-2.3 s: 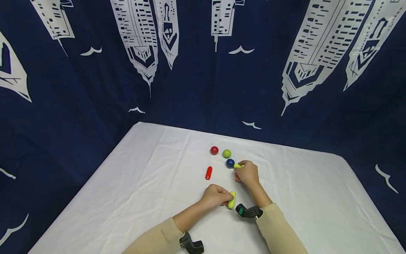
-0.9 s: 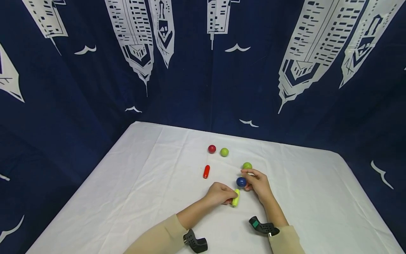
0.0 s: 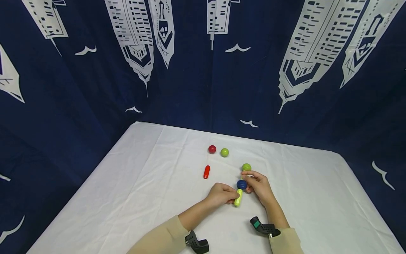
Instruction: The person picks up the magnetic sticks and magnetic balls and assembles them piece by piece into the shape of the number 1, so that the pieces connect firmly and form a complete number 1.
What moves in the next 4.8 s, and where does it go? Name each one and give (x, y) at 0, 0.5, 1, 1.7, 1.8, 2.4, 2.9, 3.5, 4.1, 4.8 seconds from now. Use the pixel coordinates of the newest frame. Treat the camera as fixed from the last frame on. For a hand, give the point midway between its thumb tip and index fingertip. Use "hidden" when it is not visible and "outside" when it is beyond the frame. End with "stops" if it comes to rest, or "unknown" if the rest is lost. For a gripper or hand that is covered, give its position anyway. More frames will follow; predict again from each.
left hand: (243, 196) (243, 196) (243, 197) (243, 197) (243, 197) (243, 196) (241, 195) (236, 185) (228, 154) (232, 147)
right hand: (247, 175) (246, 176) (245, 176) (253, 178) (253, 180) (243, 196) (241, 197) (246, 190) stops

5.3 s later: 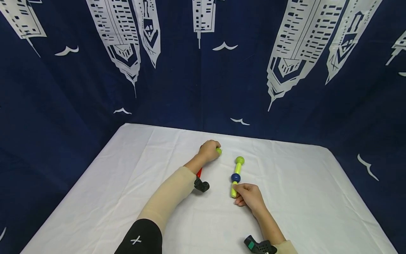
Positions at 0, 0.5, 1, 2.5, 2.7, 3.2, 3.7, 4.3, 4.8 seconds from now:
green magnetic ball: (218, 151) (219, 152) (217, 155) (218, 176) (219, 181) (218, 187) (225, 199) (230, 204) (231, 202)
left hand: (223, 150) (223, 151) (223, 154) (225, 176) (226, 180) (226, 187) (230, 198) (236, 201) (237, 199)

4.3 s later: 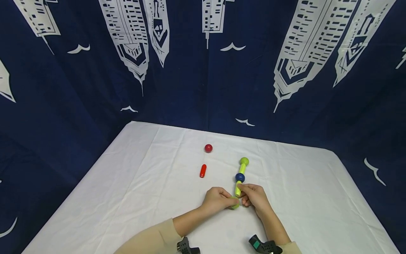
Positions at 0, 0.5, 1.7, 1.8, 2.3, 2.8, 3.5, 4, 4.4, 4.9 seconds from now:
blue magnetic ball: (240, 177) (240, 178) (235, 175) (235, 175) (235, 171) stops
green magnetic ball: (244, 162) (245, 162) (239, 159) (239, 158) (239, 155) stops
yellow-green magnetic stick: (242, 169) (243, 170) (237, 166) (237, 166) (237, 163) stops
yellow-green magnetic stick: (238, 189) (237, 190) (235, 185) (234, 185) (235, 181) stops
green magnetic ball: (235, 203) (235, 202) (235, 199) (235, 198) (235, 194) (235, 191) stops
left hand: (240, 201) (241, 199) (239, 196) (239, 196) (239, 192) (240, 189) (239, 192) (228, 185) (214, 173) (207, 167)

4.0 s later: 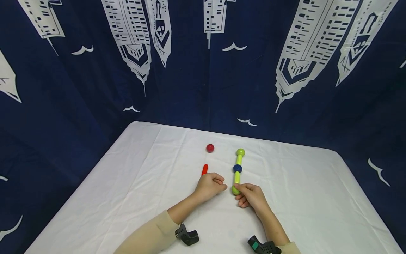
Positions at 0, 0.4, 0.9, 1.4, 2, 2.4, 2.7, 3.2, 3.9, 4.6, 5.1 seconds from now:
red magnetic stick: (205, 169) (205, 169) (205, 169) (205, 171) (203, 172) (211, 181) (215, 185) (222, 194) (230, 202) (234, 202) (235, 202)
left hand: (230, 184) (216, 173) (209, 166) (210, 167) (209, 170) (216, 179) (221, 184) (228, 192) (236, 200) (240, 199) (240, 200)

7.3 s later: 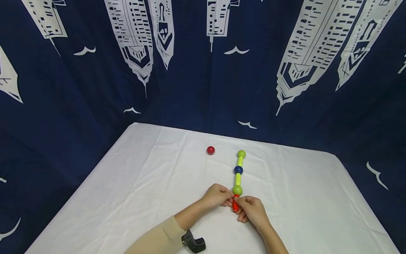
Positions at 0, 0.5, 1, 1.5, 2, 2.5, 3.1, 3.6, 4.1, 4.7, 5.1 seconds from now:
red magnetic ball: (211, 150) (211, 150) (211, 150) (211, 149) (211, 149) (211, 149) (211, 157) (214, 166) (217, 176) (221, 191) (225, 200)
left hand: (237, 197) (224, 170) (214, 151) (215, 149) (217, 150) (217, 151) (218, 159) (221, 168) (224, 178) (228, 193) (232, 202)

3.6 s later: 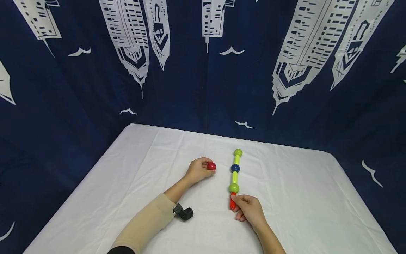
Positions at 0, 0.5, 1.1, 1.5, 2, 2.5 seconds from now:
red magnetic ball: (211, 167) (214, 176) (218, 191) (222, 200) (225, 209) (230, 212)
left hand: (218, 168) (221, 178) (225, 193) (229, 202) (232, 210) (236, 215)

